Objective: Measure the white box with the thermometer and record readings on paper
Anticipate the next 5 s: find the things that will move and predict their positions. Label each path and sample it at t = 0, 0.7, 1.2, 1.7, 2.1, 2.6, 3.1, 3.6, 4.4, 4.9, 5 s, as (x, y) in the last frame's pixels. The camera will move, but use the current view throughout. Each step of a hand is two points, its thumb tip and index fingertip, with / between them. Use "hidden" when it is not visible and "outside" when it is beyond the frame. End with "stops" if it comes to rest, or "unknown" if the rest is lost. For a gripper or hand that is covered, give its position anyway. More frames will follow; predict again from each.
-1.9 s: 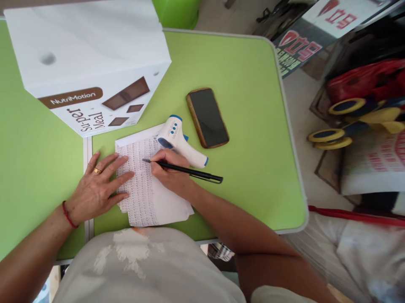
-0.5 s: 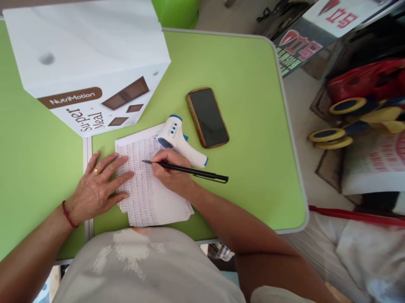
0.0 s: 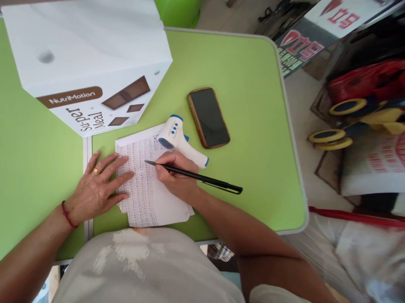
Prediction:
black pen: (193, 176) (181, 174) (180, 175) (181, 175) (183, 175) (182, 175) (183, 175) (183, 174) (186, 178) (155, 178) (151, 174)
left hand: (128, 193)/(133, 175) (128, 192)/(134, 175) (128, 192)/(133, 175) (128, 193)/(132, 175) (128, 192)/(133, 175) (128, 193)/(133, 175) (127, 192)/(133, 175) (127, 192)/(133, 176) (127, 192)/(132, 175) (91, 160)/(82, 149) (82, 152)/(57, 130)
right hand: (158, 165)/(157, 169) (150, 167)/(150, 169) (151, 168)/(151, 171) (152, 168)/(152, 170) (153, 167)/(153, 170) (153, 166)/(153, 170) (153, 167)/(154, 171) (154, 167)/(154, 170) (157, 163)/(153, 162) (155, 159)/(136, 151) (156, 156)/(142, 137)

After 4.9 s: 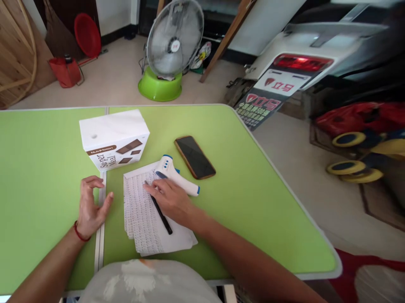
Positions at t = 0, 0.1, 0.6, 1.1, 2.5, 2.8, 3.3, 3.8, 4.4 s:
white NutriMotion box: (115, 140) (115, 140) (114, 140) (113, 149) (109, 158) stops
white and blue infrared thermometer: (176, 175) (176, 175) (176, 175) (176, 175) (130, 197) (127, 197) stops
black pen: (158, 209) (152, 202) stops
left hand: (111, 191)/(106, 183) (105, 186)/(92, 171) (110, 185)/(91, 160) (112, 190)/(95, 169) (102, 183)/(95, 168) stops
right hand: (158, 193)/(143, 186) (158, 190)/(146, 175) (129, 182)/(144, 147) (135, 187)/(149, 153) (117, 214)/(125, 206) (114, 211)/(119, 204) (114, 209)/(121, 209) stops

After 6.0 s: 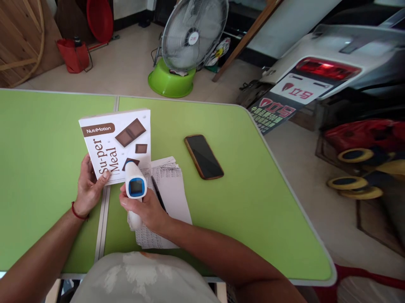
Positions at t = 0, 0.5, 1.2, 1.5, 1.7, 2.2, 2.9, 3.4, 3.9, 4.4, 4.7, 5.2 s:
white NutriMotion box: (116, 146) (119, 142) (122, 137) (123, 133) stops
white and blue infrared thermometer: (135, 189) (137, 187) (182, 170) stops
black pen: (159, 194) (159, 194) (159, 194) (159, 194) (159, 194) (175, 198) (182, 184) (177, 185) stops
right hand: (119, 200)/(125, 198) (123, 195)/(128, 192) (175, 178)/(183, 167) (177, 181)/(183, 169) (158, 194)/(159, 184) (165, 193)/(160, 170) (158, 178)/(156, 176) (155, 177)/(153, 179) stops

